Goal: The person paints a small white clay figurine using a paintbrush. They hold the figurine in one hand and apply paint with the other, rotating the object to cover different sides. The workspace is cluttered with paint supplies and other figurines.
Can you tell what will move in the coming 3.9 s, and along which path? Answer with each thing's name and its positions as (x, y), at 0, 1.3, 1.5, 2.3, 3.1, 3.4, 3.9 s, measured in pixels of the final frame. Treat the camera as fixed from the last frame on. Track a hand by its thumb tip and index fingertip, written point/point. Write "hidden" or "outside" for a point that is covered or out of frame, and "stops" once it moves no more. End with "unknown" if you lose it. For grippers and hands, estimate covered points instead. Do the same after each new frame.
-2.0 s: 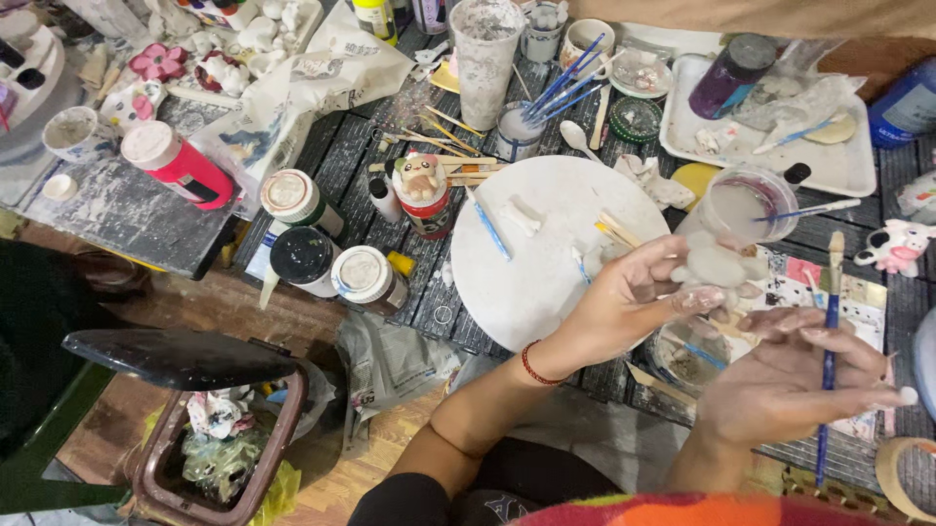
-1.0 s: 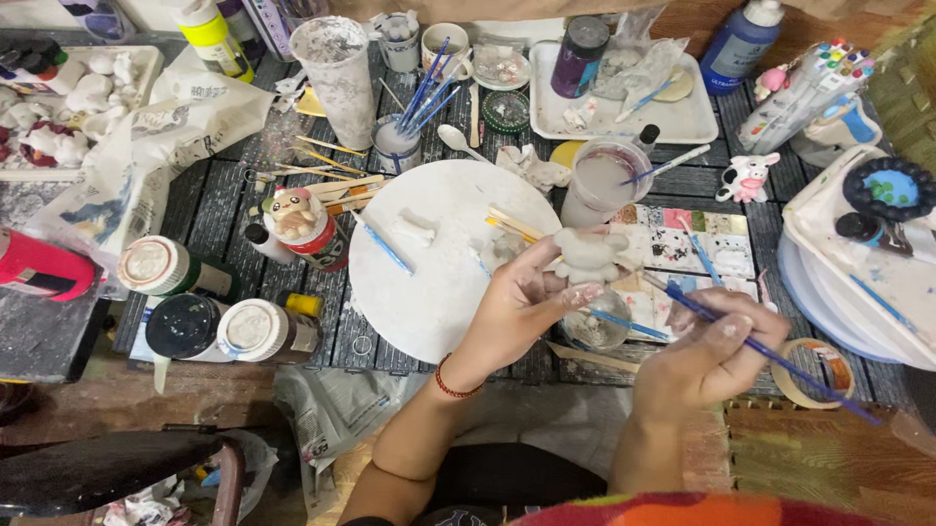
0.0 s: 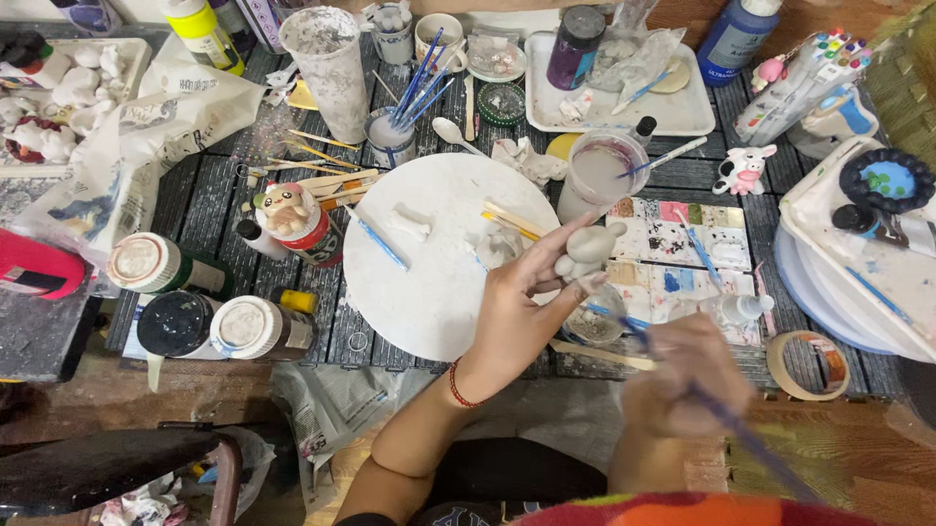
dark blue paintbrush: (709, 402) (667, 374) (689, 366) (732, 374) (724, 370) (747, 371) (677, 382)
left hand: (593, 284)/(585, 216) (590, 274)/(577, 215) (586, 270)/(573, 212) (593, 280)/(584, 217) (591, 286)/(583, 226) (588, 292)/(605, 233) (587, 283)/(588, 218)
right hand: (669, 374)/(658, 355) (639, 347)/(636, 329) (660, 341)/(667, 328) (710, 361)/(717, 340) (704, 357)/(722, 340) (732, 351)/(729, 340) (670, 365)/(662, 345)

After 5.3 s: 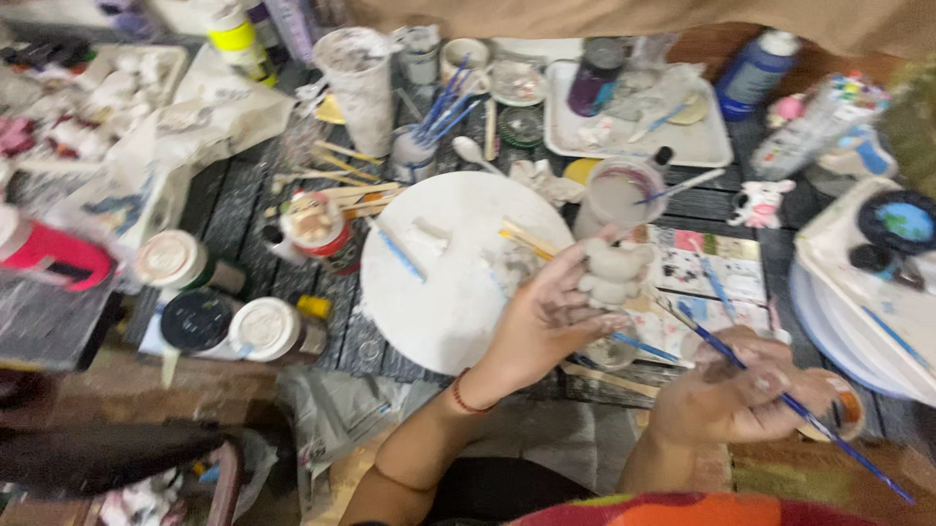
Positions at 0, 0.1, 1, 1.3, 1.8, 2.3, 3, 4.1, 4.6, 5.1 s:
small white clay figurine: (614, 272) (611, 269) (474, 323) (478, 334) (474, 347) (476, 346) (470, 338) stops
dark blue paintbrush: (778, 393) (743, 385) (535, 294) (492, 276) (488, 289) stops
left hand: (611, 325)/(608, 236) (612, 323)/(607, 237) (491, 358)/(464, 285) (494, 373)/(469, 293) (493, 385)/(474, 298) (492, 386)/(474, 295) (490, 373)/(467, 291) (551, 403)/(549, 360) (597, 425)/(607, 426) (587, 410)/(598, 408)
right hand: (770, 371)/(766, 359) (741, 370)/(734, 354) (534, 313)/(515, 271) (519, 302)/(485, 263) (531, 291)/(536, 267) (518, 288)/(526, 280) (549, 280)/(554, 270) (647, 387)/(645, 387) (612, 440)/(619, 423) (667, 372)/(678, 351)

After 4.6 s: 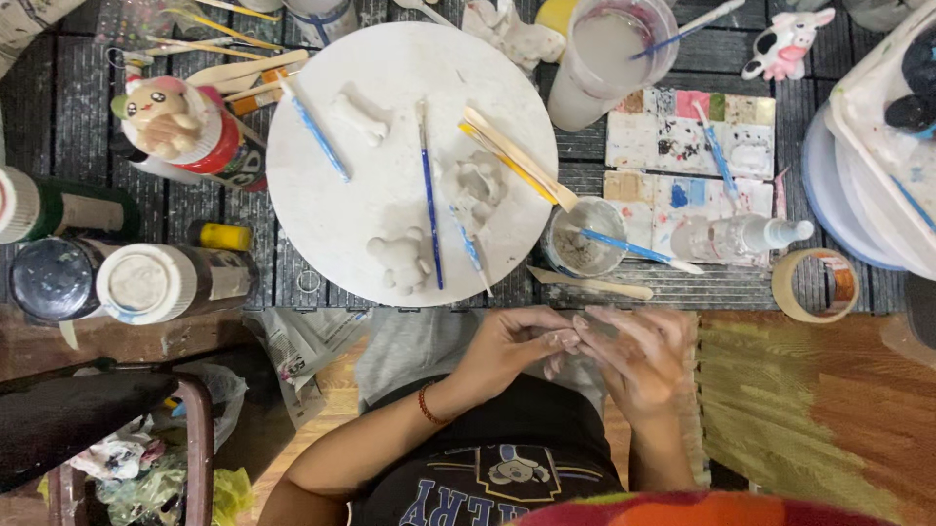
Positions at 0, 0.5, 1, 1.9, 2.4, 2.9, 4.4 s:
light blue sculpting tool with white tips: (629, 247) (629, 247) (664, 263) (665, 78) (673, 140) (533, 340) (495, 343)
left hand: (565, 339)/(577, 337) (555, 322)/(567, 317) (554, 328)/(558, 320) (518, 335)/(534, 332) (306, 279)/(309, 273) (443, 311)/(376, 279) (438, 300)/(386, 275)
right hand: (582, 351)/(590, 334) (647, 270)/(661, 244) (708, 282)/(697, 276) (689, 92)/(689, 98) (731, 152)/(730, 138) (554, 349)/(558, 339) (508, 353)/(516, 345)

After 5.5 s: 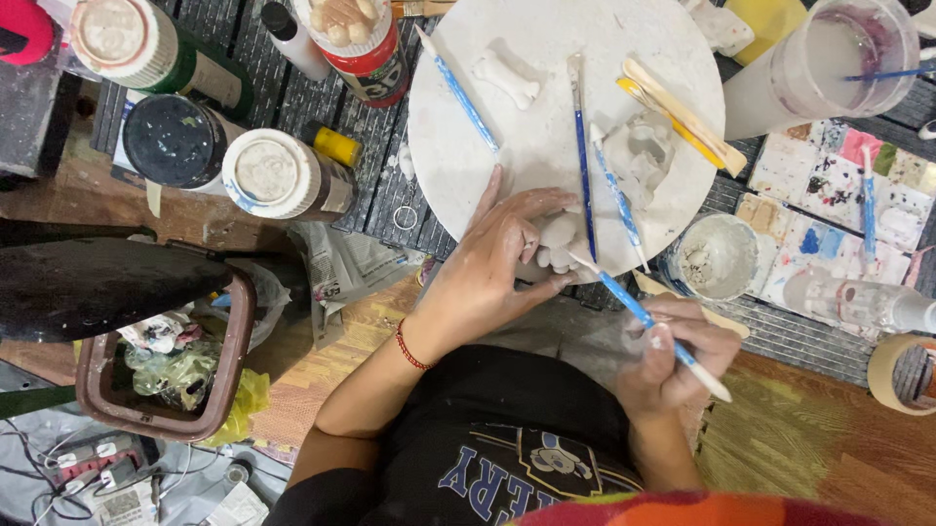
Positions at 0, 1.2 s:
light blue sculpting tool with white tips: (645, 319) (584, 341)
left hand: (566, 282)/(532, 242) (567, 289)/(554, 217)
right hand: (664, 325)/(679, 321) (575, 352)/(593, 356)

